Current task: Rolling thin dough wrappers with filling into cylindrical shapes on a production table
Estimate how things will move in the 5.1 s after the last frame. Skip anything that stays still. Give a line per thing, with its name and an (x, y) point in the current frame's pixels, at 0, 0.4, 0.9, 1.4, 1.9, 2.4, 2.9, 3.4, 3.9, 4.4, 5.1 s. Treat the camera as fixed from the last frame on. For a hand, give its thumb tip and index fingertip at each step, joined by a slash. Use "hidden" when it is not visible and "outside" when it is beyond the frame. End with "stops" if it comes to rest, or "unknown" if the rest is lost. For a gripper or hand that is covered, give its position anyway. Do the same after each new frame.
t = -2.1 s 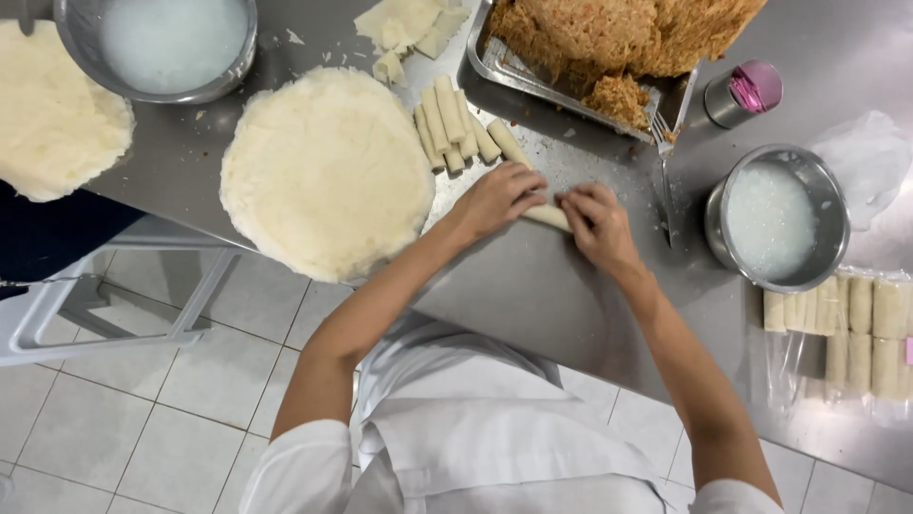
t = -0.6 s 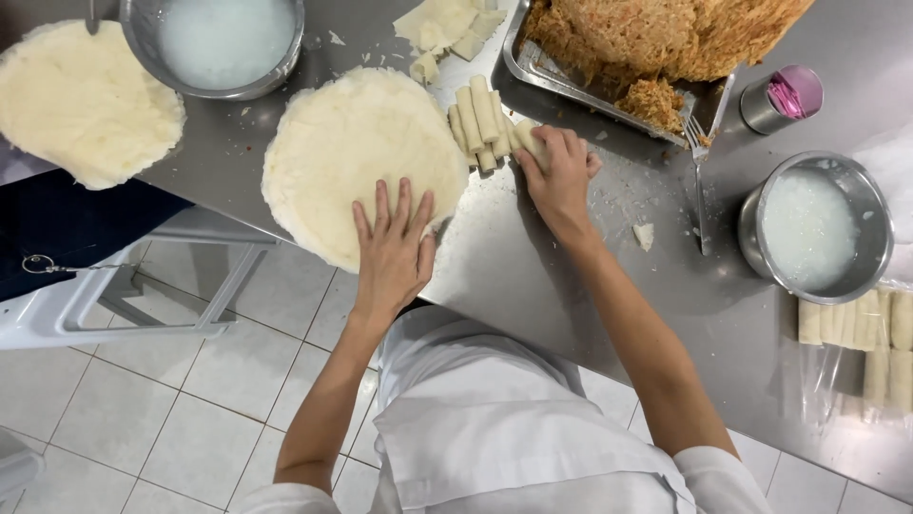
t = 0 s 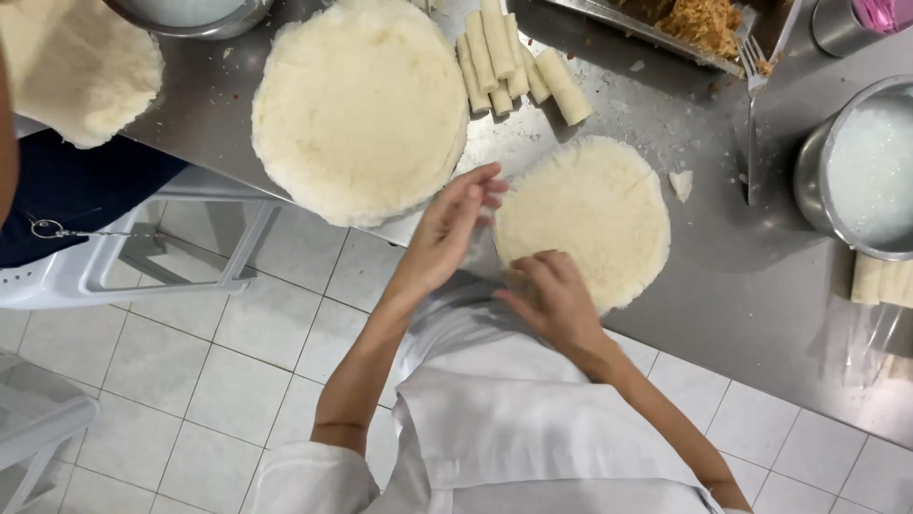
thin stack of round wrappers: (582, 224) (588, 230) (592, 231) (593, 228) (593, 227) (594, 226) (595, 228) (596, 228) (587, 228) (567, 253) (561, 262)
thin spring roll wrapper: hidden hidden hidden hidden hidden hidden hidden hidden hidden (592, 239) (593, 214)
left hand: (474, 191)/(498, 166) (504, 255)/(506, 244) (513, 259)/(515, 240) (517, 257)/(514, 232) (516, 256)/(510, 227) (519, 257)/(510, 228) (516, 258)/(512, 232) (515, 245)/(524, 230) (521, 248)/(526, 236) (504, 234)/(511, 208) (547, 241)/(563, 218)
right hand: (501, 296)/(513, 263) (531, 306)/(528, 288) (519, 256)/(516, 254) (532, 252)/(522, 256) (529, 256)/(522, 259) (532, 254)/(524, 257) (534, 256)/(529, 257) (542, 253)/(541, 251) (523, 264)/(539, 224) (606, 230)/(594, 215) (581, 240)/(598, 203)

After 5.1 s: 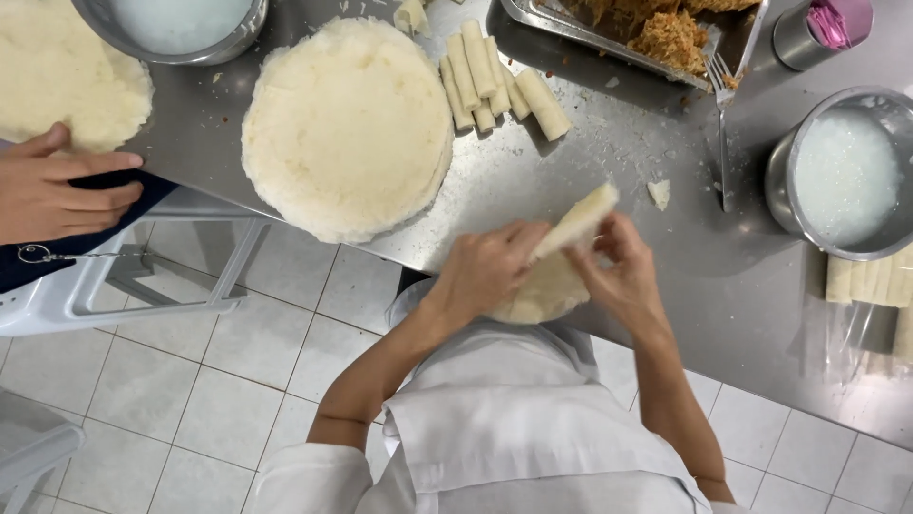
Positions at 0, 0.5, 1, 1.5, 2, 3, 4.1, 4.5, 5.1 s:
metal fork: (722, 128) (722, 128) (722, 128) (724, 98) (714, 71) (742, 41) (671, 196) (710, 116) (715, 127)
thin stack of round wrappers: (549, 271) (292, 163) (309, 152) stops
thin spring roll wrapper: (578, 224) (711, 291) (564, 269) (568, 248) (554, 248) (554, 248) (565, 250) (573, 232) (569, 236)
left hand: (534, 252)/(549, 229) (387, 171)/(289, 138) (557, 222)/(555, 222) (540, 272)/(550, 233) (476, 221)/(475, 212) (473, 217)/(473, 210) (516, 317)/(539, 242) (560, 248)/(559, 231) (570, 274)/(575, 265)
right hand: (567, 249)/(583, 214) (759, 246)/(721, 232) (641, 269)/(641, 255) (710, 138)/(732, 106) (729, 114)/(711, 73) (769, 56)/(739, 55) (694, 225)/(691, 235) (670, 173)/(661, 175) (602, 291)/(608, 263)

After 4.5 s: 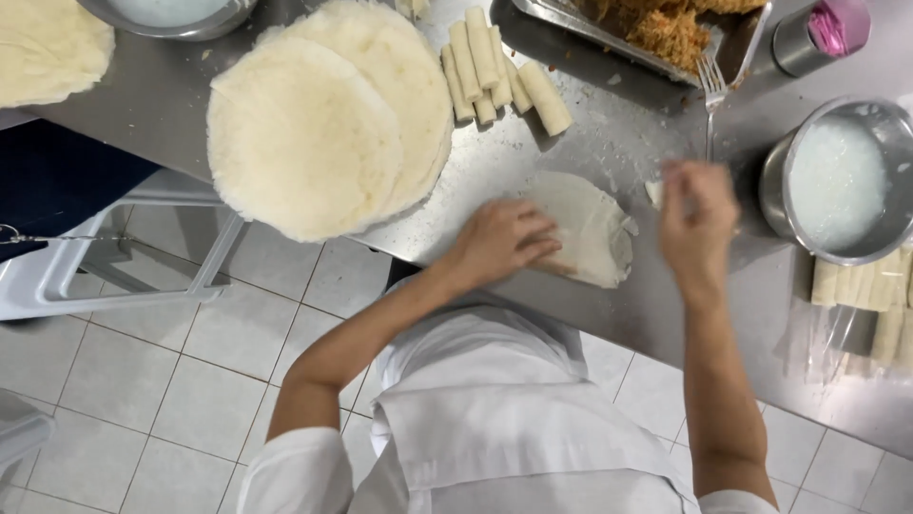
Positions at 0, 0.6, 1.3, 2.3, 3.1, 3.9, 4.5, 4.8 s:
thin spring roll wrapper: (571, 231) (566, 235) (565, 226) (563, 218) (564, 226) (568, 211) (582, 189) (571, 185)
left hand: (557, 247)/(557, 230) (566, 274)/(572, 265) (556, 270)/(564, 257) (548, 279)/(566, 268) (543, 278)/(561, 261) (559, 222)/(560, 213) (561, 188)/(569, 178) (563, 193)/(570, 178)
right hand: (670, 176)/(661, 178) (596, 292)/(604, 264) (645, 261)/(639, 249) (552, 247)/(536, 211) (558, 284)/(556, 250) (582, 232)/(579, 219) (603, 180)/(597, 171) (586, 196)/(584, 185)

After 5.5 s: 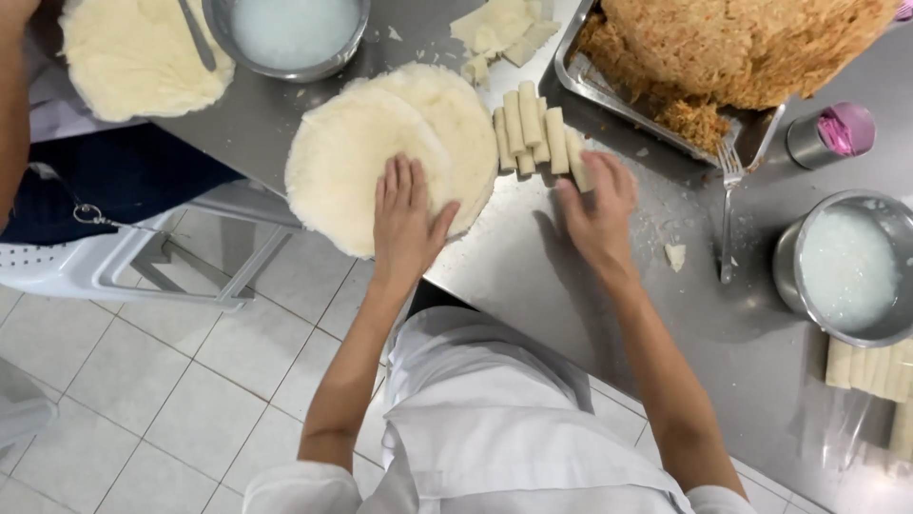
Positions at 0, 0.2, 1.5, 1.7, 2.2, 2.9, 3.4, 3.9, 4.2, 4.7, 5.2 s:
thin stack of round wrappers: (367, 171) (362, 169) (565, 277) (559, 272) (551, 274) (546, 271) (550, 277) (545, 286) (544, 313) (562, 298) (399, 166)
thin spring roll wrapper: hidden hidden hidden hidden hidden hidden hidden (570, 255) (579, 270) (608, 249) (628, 337)
left hand: (459, 202)/(419, 163) (434, 198)/(425, 166) (517, 304)/(515, 303) (506, 273)/(508, 275) (510, 313)/(498, 296) (494, 311)/(495, 302) (482, 311)/(480, 289) (480, 292)/(490, 267) (492, 265)/(503, 247) (563, 279)/(580, 264) (556, 286)/(499, 180)
right hand: (563, 183)/(583, 158) (649, 221)/(661, 202) (580, 364)/(570, 341) (544, 349)/(539, 338) (540, 306)/(535, 315) (506, 315)/(502, 316) (532, 295)/(530, 295) (572, 266)/(574, 257) (604, 278)/(592, 259) (588, 265)/(596, 254) (648, 306)/(638, 304)

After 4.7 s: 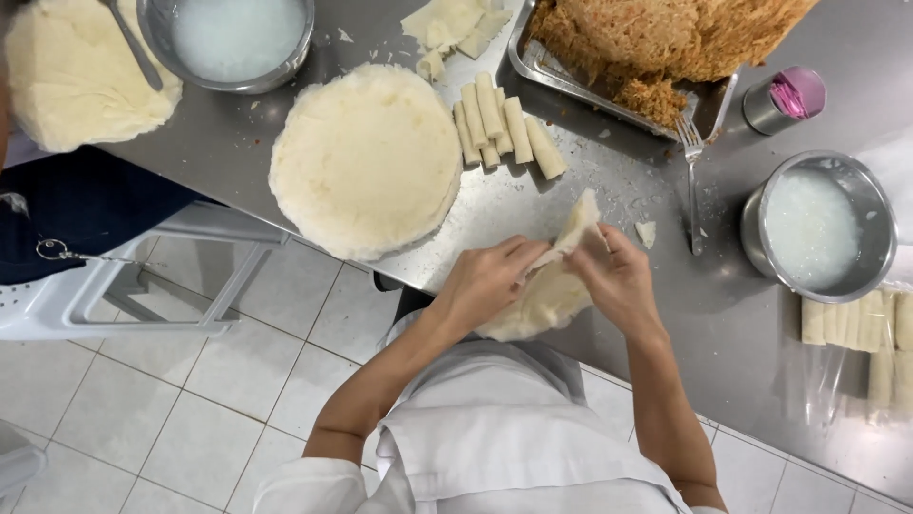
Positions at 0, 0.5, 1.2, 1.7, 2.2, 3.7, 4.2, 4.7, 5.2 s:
metal fork: (692, 180) (692, 180) (692, 180) (692, 180) (692, 180) (718, 133) (596, 302) (663, 246) (700, 183)
thin stack of round wrappers: (539, 286) (363, 170) stops
thin spring roll wrapper: (575, 233) (606, 317) (549, 268) (536, 274) (536, 279) (546, 272) (555, 272) (556, 275) (565, 260)
left hand: (535, 267)/(551, 250) (528, 275)/(461, 174) (549, 315)/(563, 297) (532, 358)/(535, 338) (530, 360)/(538, 339) (469, 240)/(470, 230) (536, 334)/(534, 255) (513, 344)/(537, 267) (555, 266)/(565, 228)
right hand: (559, 250)/(566, 239) (624, 284)/(614, 284) (620, 223)/(640, 196) (540, 259)/(551, 212) (533, 246)/(537, 202) (733, 149)/(726, 132) (624, 324)/(609, 312) (675, 278)/(669, 276) (598, 262)/(595, 255)

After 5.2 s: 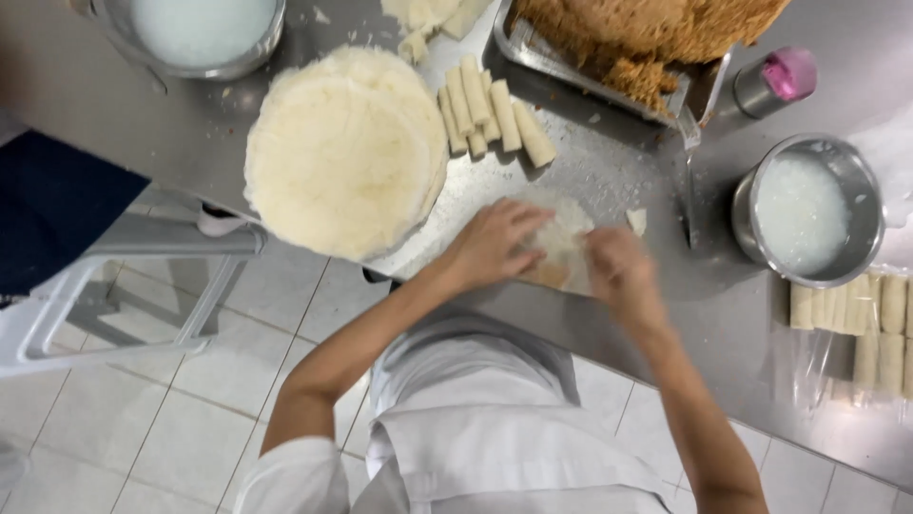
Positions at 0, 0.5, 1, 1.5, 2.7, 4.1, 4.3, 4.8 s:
thin spring roll wrapper: (553, 250) (541, 244) (529, 239) (548, 244) (548, 239) (552, 207) (553, 235) (541, 239)
left hand: (544, 256)/(553, 217) (544, 287)/(548, 281) (463, 275)/(477, 262) (545, 302)/(563, 278) (523, 277)/(524, 269) (543, 216)/(553, 202) (536, 253)/(550, 234) (529, 266)/(518, 210)
right hand: (587, 251)/(584, 244) (586, 304)/(590, 276) (549, 296)/(541, 282) (595, 208)/(613, 184) (558, 286)/(551, 270) (563, 220)/(560, 203) (566, 251)/(560, 228) (541, 261)/(539, 226)

